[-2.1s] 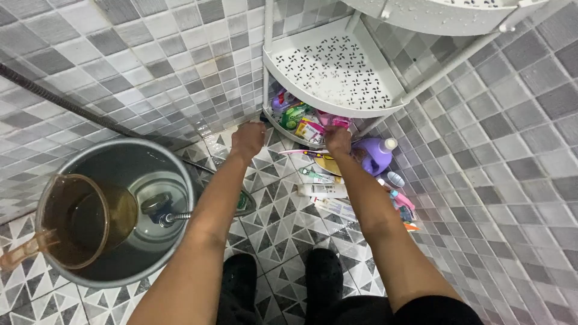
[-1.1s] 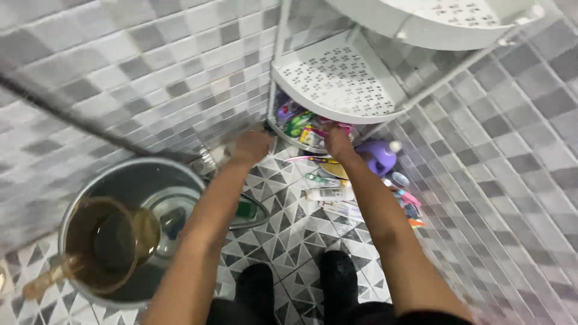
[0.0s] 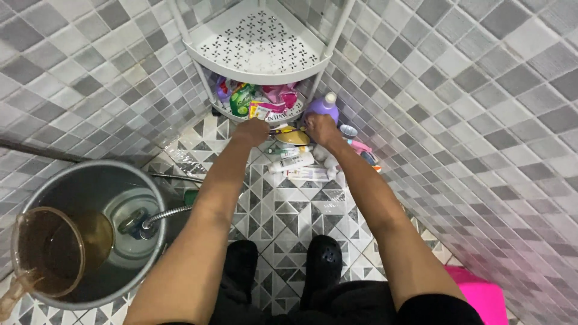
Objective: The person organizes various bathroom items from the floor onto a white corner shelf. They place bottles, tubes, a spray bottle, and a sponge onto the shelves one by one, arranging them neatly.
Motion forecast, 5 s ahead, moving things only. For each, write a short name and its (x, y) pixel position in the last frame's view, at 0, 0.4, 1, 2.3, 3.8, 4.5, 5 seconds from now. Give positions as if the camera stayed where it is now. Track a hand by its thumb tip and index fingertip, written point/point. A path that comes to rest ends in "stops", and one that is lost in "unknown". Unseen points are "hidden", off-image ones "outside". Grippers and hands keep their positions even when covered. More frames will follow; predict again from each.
white Pantene bottle with gold cap: (292, 162) (292, 162) (292, 162) (292, 162) (280, 144) (281, 88) (292, 52)
left hand: (267, 135)/(266, 135) (262, 131)/(261, 135) (271, 136)/(271, 140) (334, 141)/(340, 138) (253, 134)/(257, 133) (279, 123)/(277, 112) (280, 91)/(280, 85)
right hand: (306, 125)/(310, 128) (301, 128)/(299, 128) (299, 153)/(295, 148) (360, 151)/(359, 145) (278, 153)/(280, 139) (283, 95)/(283, 74) (290, 68)/(293, 52)

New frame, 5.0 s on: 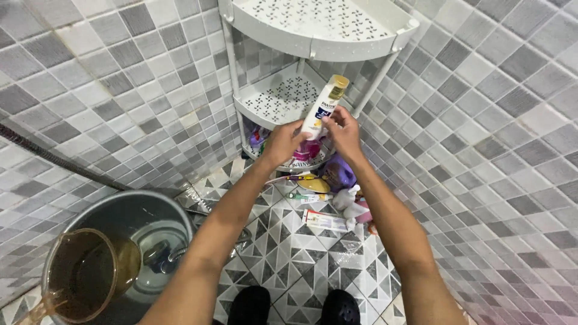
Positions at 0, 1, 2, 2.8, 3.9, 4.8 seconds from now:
white Pantene bottle with gold cap: (324, 107) (301, 95) (246, 75) stops
left hand: (312, 137)/(311, 132) (273, 117)/(261, 103) (260, 114)/(234, 104) (259, 114)/(238, 104) (323, 149)/(321, 147) (348, 183)/(351, 177)
right hand: (322, 119)/(325, 107) (300, 120)/(303, 107) (255, 97)/(255, 83) (261, 97)/(265, 88) (342, 140)/(340, 135) (369, 185)/(369, 178)

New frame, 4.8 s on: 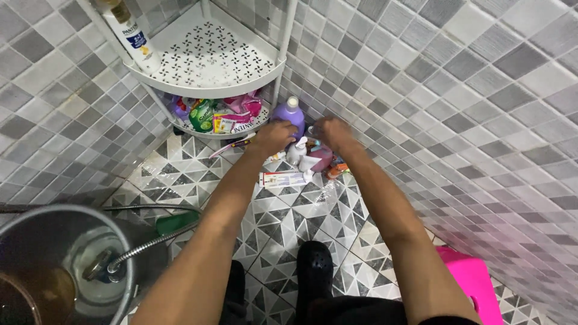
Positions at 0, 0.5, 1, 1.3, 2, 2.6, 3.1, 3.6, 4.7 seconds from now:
gray-capped bottle with yellow cartoon label: (312, 132) (314, 135) (312, 126) (305, 110) (230, 81) (188, 64) (187, 54) (174, 47) (154, 26)
left hand: (293, 139)/(296, 132) (280, 134)/(281, 129) (273, 126)/(274, 124) (280, 119)/(283, 106) (239, 101)/(227, 81) (195, 85)/(185, 71) (188, 84)/(181, 71) (172, 83)/(126, 69) (168, 82)/(132, 54)
right hand: (315, 136)/(314, 128) (320, 132)/(320, 133) (319, 111)/(319, 108) (317, 96)/(311, 84) (253, 67)/(249, 44) (209, 78)/(200, 66) (204, 82)/(202, 56) (174, 72)/(191, 49) (163, 48)/(171, 27)

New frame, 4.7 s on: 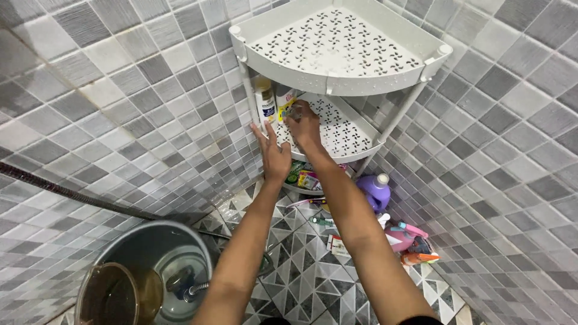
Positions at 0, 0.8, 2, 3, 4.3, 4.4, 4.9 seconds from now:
right hand: (286, 117)/(296, 102) (284, 113)/(296, 96) (283, 105)/(298, 91) (282, 114)/(297, 92) (294, 112)/(299, 93) (292, 111)/(300, 94) (286, 113)/(291, 99)

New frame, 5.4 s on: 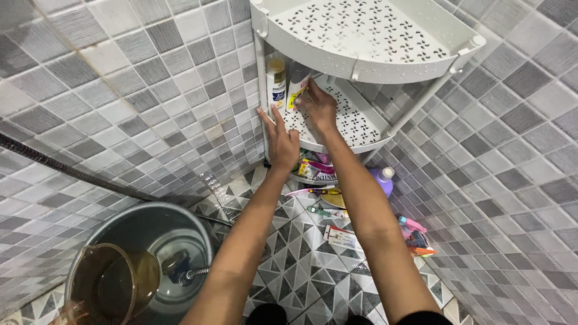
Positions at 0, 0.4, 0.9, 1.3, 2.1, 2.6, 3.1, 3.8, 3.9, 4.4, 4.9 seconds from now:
orange tube: (421, 251) (421, 251) (421, 251) (421, 251) (421, 251) (423, 241) (454, 243) (373, 184) (365, 176) (351, 130) (349, 118)
light blue Jordan toothpaste tube: (416, 240) (416, 240) (416, 240) (416, 240) (416, 240) hidden hidden (356, 166) (342, 155) (286, 114) (288, 113)
left hand: (291, 130)/(272, 103) (291, 131)/(272, 104) (308, 129)/(298, 113) (374, 156)/(375, 145) (405, 217)/(408, 211) (406, 213)/(407, 206) (418, 212)/(421, 202) (347, 164)/(352, 153) (339, 156)/(343, 145) (283, 127)/(283, 118) (287, 128)/(287, 120)
right hand: (293, 100)/(308, 78) (297, 103)/(315, 82) (336, 110)/(336, 100) (391, 141)/(390, 136) (427, 245)/(425, 229) (421, 240)/(424, 239) (450, 233)/(450, 224) (376, 163)/(376, 155) (370, 156)/(371, 147) (347, 119)/(350, 108) (339, 121)/(353, 109)

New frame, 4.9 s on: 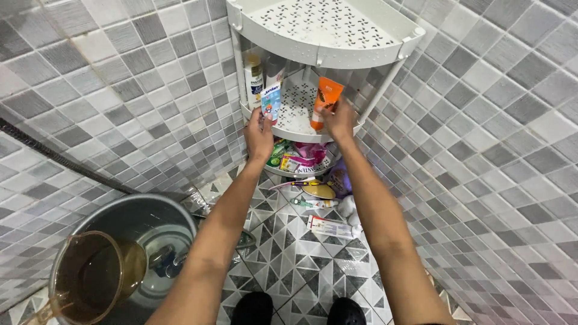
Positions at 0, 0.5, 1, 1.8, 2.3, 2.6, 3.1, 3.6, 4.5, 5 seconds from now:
gray-capped bottle with yellow cartoon label: (275, 72) (275, 72) (275, 72) (293, 95) (284, 86) (275, 84) (276, 85) (280, 84) (317, 83) (309, 78)
orange tube: (324, 102) (310, 88) (291, 79) (288, 69) stops
light blue Jordan toothpaste tube: (270, 102) (268, 100) (269, 102) (272, 101) (253, 99) (255, 100) (255, 99) (258, 100) (271, 96) (275, 102)
left hand: (270, 116)/(269, 109) (267, 114)/(266, 107) (266, 114)/(264, 107) (268, 114)/(268, 109) (252, 111)/(251, 105) (254, 112)/(251, 107) (256, 112)/(253, 106) (257, 113)/(254, 108) (268, 107)/(267, 100) (272, 111)/(271, 106)
right hand: (316, 109)/(328, 98) (306, 101)/(314, 89) (292, 90)/(296, 82) (282, 107)/(298, 75) (286, 85)/(296, 70) (275, 89)/(282, 77) (276, 92)/(285, 81) (278, 91)/(293, 73) (317, 75)/(337, 69) (310, 74)/(322, 70)

